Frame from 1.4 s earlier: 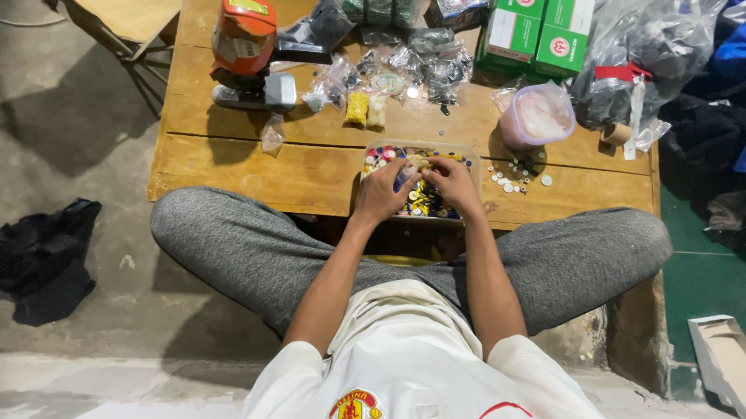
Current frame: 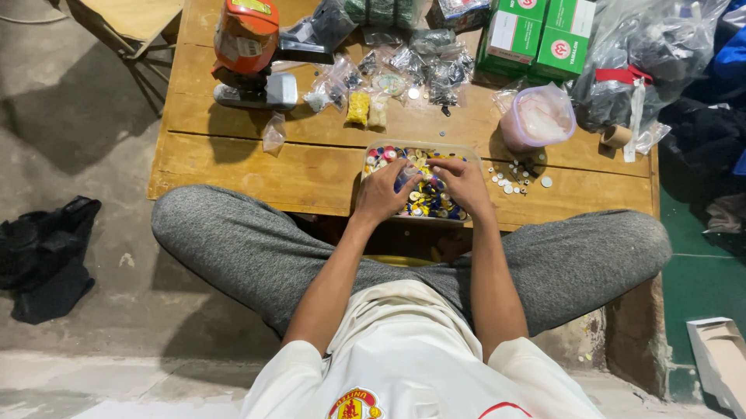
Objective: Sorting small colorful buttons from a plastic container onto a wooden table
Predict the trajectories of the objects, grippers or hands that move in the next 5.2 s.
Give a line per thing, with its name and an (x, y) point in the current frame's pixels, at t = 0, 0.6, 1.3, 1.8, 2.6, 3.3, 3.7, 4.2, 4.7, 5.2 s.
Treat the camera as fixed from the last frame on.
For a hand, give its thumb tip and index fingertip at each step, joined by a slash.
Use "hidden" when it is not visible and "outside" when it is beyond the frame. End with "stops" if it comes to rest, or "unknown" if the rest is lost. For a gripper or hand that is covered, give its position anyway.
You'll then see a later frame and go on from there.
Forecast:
right hand: (433, 173)/(426, 162) (428, 161)/(425, 156) (421, 172)/(419, 164) (421, 171)/(421, 163) (442, 167)/(440, 144) (416, 178)/(415, 166) (428, 171)/(425, 161) (426, 164)/(428, 154) (423, 200)/(428, 186) (427, 179)/(422, 164)

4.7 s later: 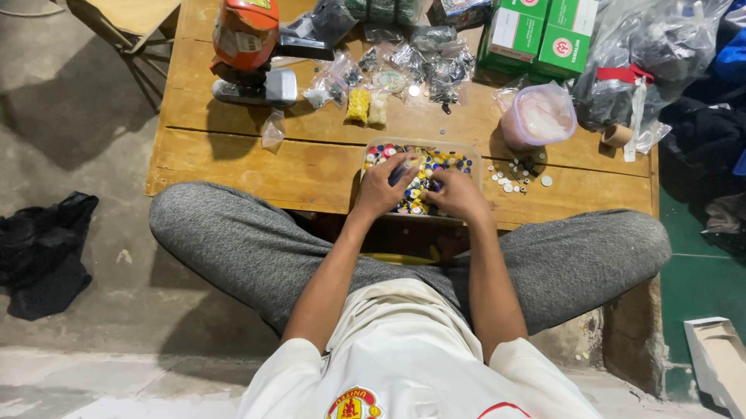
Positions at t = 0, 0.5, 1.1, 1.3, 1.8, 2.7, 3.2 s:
right hand: (423, 198)/(428, 184) (427, 177)/(422, 162) (438, 166)/(433, 154) (432, 168)/(423, 156) (434, 170)/(428, 157) (439, 171)/(430, 162) (422, 184)/(417, 179)

